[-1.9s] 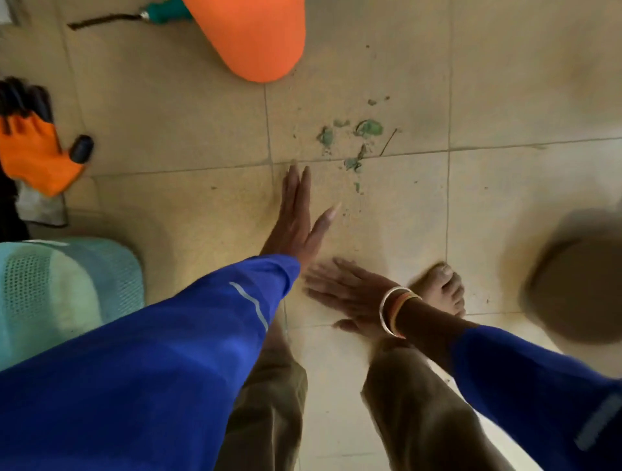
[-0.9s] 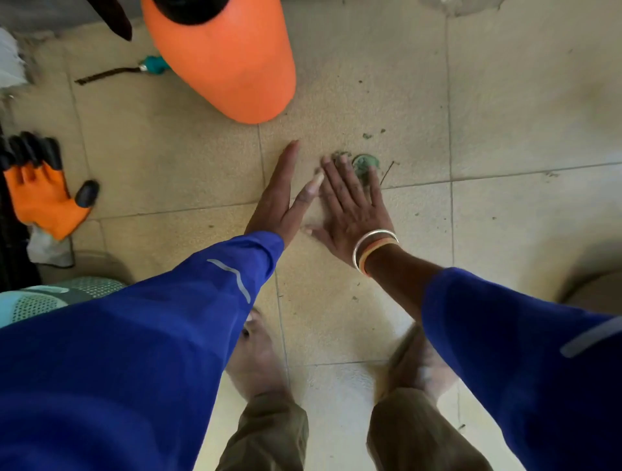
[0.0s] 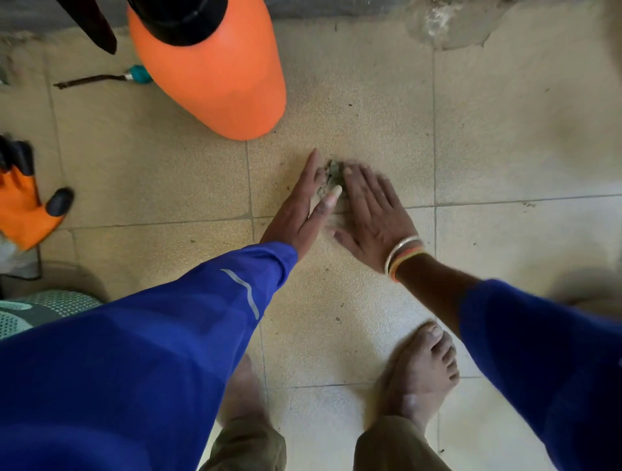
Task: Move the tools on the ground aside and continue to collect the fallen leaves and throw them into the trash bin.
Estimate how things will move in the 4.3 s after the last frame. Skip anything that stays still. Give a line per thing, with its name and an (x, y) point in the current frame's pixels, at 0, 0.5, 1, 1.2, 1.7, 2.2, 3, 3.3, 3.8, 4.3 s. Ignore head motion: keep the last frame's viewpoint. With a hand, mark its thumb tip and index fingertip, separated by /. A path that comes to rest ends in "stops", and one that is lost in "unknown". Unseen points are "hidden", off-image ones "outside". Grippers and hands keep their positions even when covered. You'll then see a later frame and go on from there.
small bunch of green leaf scraps: (333, 175) (338, 187) (326, 196) (332, 196) hidden hidden (287, 189) (286, 187) (279, 182) (292, 185)
left hand: (337, 191)/(314, 153) (317, 188)/(295, 151) (307, 195)/(305, 165) (318, 172)/(317, 143) (324, 190)/(322, 162) (297, 157)/(317, 139) (277, 160)/(303, 141) (272, 157)/(299, 137) (265, 156)/(291, 135) (282, 157)/(310, 139)
right hand: (332, 226)/(354, 172) (328, 205)/(346, 160) (357, 205)/(335, 186) (357, 200)/(336, 180) (360, 204)/(343, 185) (351, 173)/(348, 170) (346, 250)/(375, 196) (308, 243)/(320, 192) (343, 209)/(334, 187) (345, 181)/(344, 188)

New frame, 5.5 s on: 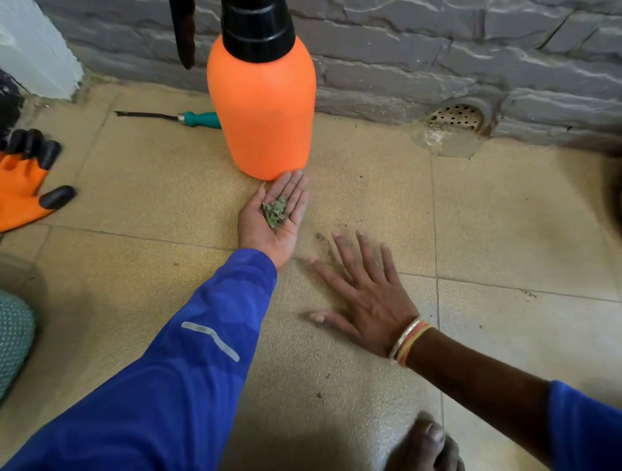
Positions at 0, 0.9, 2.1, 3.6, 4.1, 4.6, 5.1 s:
small bunch of green leaf scraps: (274, 212) (269, 214) (303, 219) (258, 224) (267, 227) (283, 226) (257, 229)
left hand: (269, 186)/(299, 176) (262, 190)/(292, 178) (294, 186)/(321, 179) (248, 201)/(273, 181) (257, 204)/(282, 186) (271, 200)/(298, 185) (245, 205)/(268, 184)
right hand: (317, 317)/(318, 260) (322, 254)/(333, 215) (299, 199)/(300, 201) (311, 228)/(312, 217) (315, 218)/(320, 220) (331, 210)/(331, 196) (315, 230)/(318, 212)

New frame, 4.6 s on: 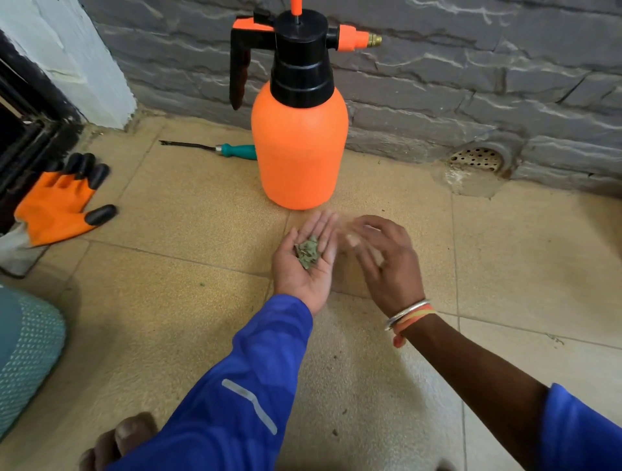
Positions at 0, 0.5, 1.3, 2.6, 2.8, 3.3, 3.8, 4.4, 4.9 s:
small bunch of green leaf scraps: (307, 253) (281, 255) (313, 259) hidden hidden hidden hidden hidden hidden
left hand: (297, 228)/(324, 216) (272, 232)/(296, 213) (307, 229)/(336, 215) unknown
right hand: (355, 242)/(355, 227) (338, 259)/(340, 242) (323, 252)/(321, 250) unknown

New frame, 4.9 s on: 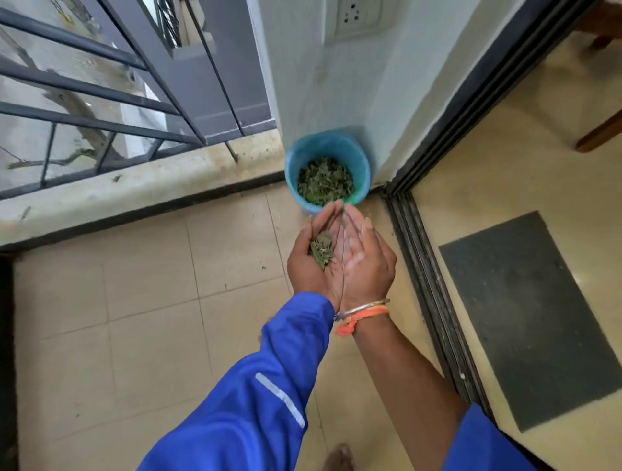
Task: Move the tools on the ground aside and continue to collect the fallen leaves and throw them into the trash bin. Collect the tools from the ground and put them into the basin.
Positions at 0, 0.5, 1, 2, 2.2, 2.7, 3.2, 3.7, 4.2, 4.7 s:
small bunch of green leaf scraps: (322, 249) (327, 178) hidden hidden hidden hidden hidden hidden hidden hidden
left hand: (318, 222)/(340, 207) (323, 162)/(333, 162) (321, 163)/(316, 166) (323, 167)/(308, 156) (321, 179)/(308, 157) (361, 215)/(355, 181) outside unknown
right hand: (360, 222)/(346, 209) (332, 167)/(323, 160) (324, 169)/(332, 158) (332, 189)/(334, 160) (334, 189)/(339, 159) (368, 241)/(397, 204) outside unknown

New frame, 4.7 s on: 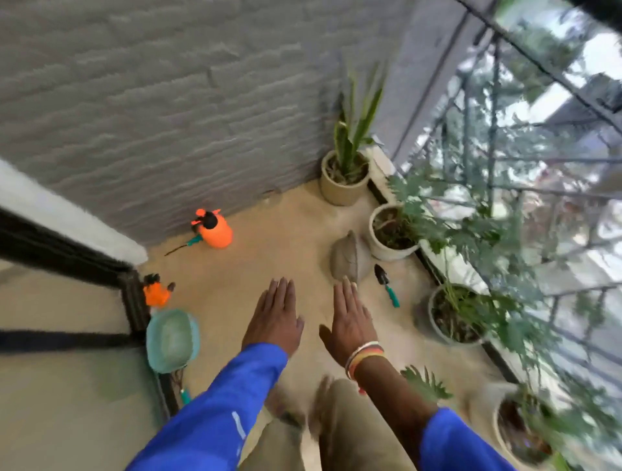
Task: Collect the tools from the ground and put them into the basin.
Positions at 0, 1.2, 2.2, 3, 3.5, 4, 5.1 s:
gray watering can with black nozzle: (350, 257) (350, 257) (356, 287) outside outside outside outside
left hand: (307, 307)/(295, 271) (349, 247)/(364, 242) (358, 291)/(360, 293) outside outside outside outside
right hand: (322, 318)/(342, 276) (345, 257)/(360, 254) (374, 291)/(371, 294) outside outside outside outside

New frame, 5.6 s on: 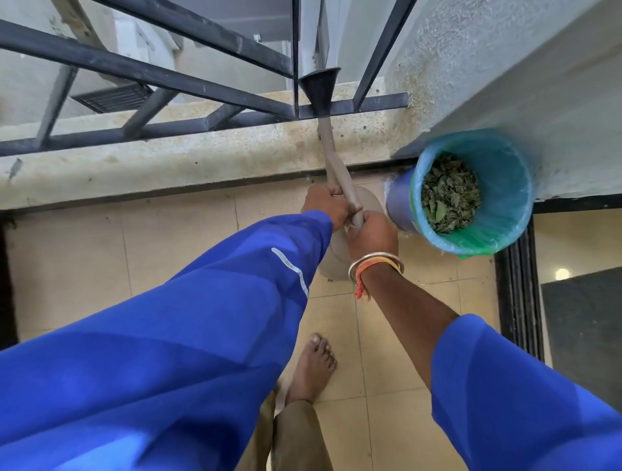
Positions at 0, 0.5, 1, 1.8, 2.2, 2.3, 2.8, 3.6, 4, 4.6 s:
left hand: (357, 213)/(352, 199) (357, 212)/(354, 201) (357, 207)/(353, 201) (352, 215)/(340, 219) (336, 212)/(317, 193) (334, 218)/(315, 185) outside/(446, 434) unknown
right hand: (353, 224)/(354, 224) (349, 223)/(352, 224) (347, 229)/(357, 227) (339, 242)/(352, 236) (351, 236)/(373, 219) (355, 238)/(381, 217) outside unknown

